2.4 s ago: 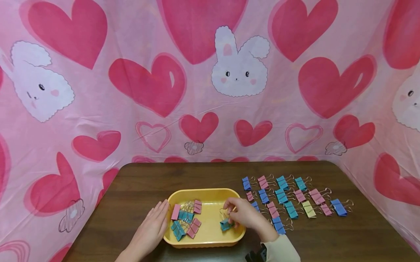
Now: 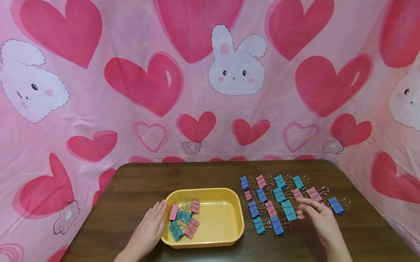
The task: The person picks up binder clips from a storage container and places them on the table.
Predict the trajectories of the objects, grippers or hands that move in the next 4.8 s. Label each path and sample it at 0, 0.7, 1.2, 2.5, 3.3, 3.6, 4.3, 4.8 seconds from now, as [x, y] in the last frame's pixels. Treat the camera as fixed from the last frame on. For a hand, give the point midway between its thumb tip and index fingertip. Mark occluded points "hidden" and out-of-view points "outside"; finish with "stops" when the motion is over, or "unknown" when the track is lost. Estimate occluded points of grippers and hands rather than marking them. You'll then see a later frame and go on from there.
teal binder clip: [289, 212] [297, 227] stops
right hand: [302, 204] [304, 216] [312, 214] [244, 187] [190, 210] [185, 218] [184, 227] [188, 230]

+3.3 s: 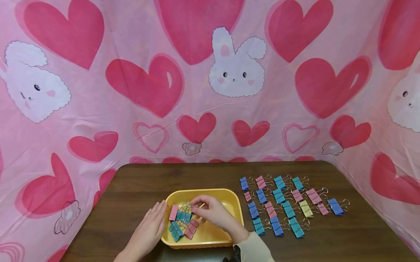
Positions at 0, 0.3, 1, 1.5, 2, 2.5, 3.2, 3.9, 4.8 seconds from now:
pink binder clip: [192, 229] [192, 229] [191, 234] [192, 234] [198, 224] [216, 208] [263, 193] [309, 203] [315, 227]
right hand: [190, 211] [185, 218] [184, 228] [188, 231] [196, 217] [219, 200] [274, 188] [322, 201] [325, 219]

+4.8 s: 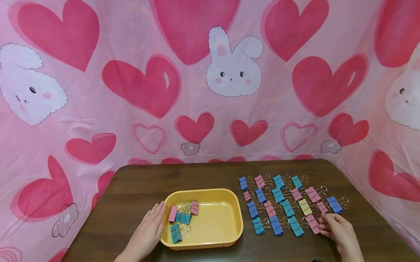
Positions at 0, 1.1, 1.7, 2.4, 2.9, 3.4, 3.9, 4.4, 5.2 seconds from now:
teal binder clip: [176, 233] [176, 233] [176, 233] [176, 233] [176, 233] [176, 233] [176, 235] [176, 233] [187, 221]
right hand: [324, 218] [313, 190] [260, 181] [207, 197] [184, 219] [179, 228] [176, 233] [181, 233] [193, 218]

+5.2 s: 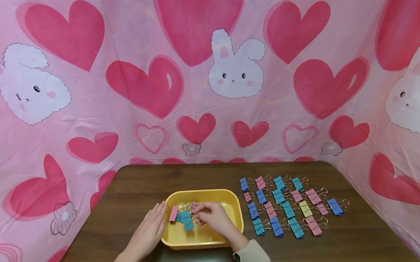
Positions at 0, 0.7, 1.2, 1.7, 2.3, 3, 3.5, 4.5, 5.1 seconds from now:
teal binder clip: [188, 221] [210, 204] [240, 191] [269, 188] [308, 196] [335, 218] [332, 225] stops
right hand: [194, 218] [220, 199] [252, 188] [283, 186] [325, 195] [354, 213] [347, 218] [338, 192] [287, 168]

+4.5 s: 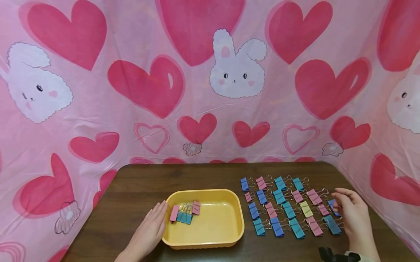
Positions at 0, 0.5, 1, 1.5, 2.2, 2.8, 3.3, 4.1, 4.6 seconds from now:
right hand: [339, 193] [288, 168] [241, 166] [208, 179] [180, 203] [177, 210] [177, 211] [177, 216] [179, 208]

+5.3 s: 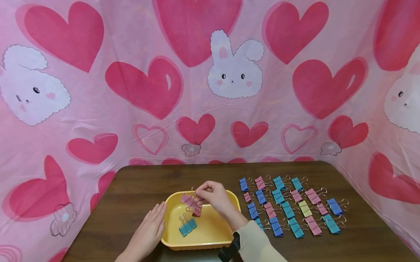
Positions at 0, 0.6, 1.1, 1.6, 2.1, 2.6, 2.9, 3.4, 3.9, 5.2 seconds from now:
pink binder clip: [189, 200] [207, 191] [237, 178] [275, 175] [317, 185] [344, 204] [349, 213] [349, 221] stops
right hand: [195, 194] [217, 185] [250, 173] [291, 170] [335, 181] [362, 201] [367, 208] [365, 215] [369, 215] [295, 161]

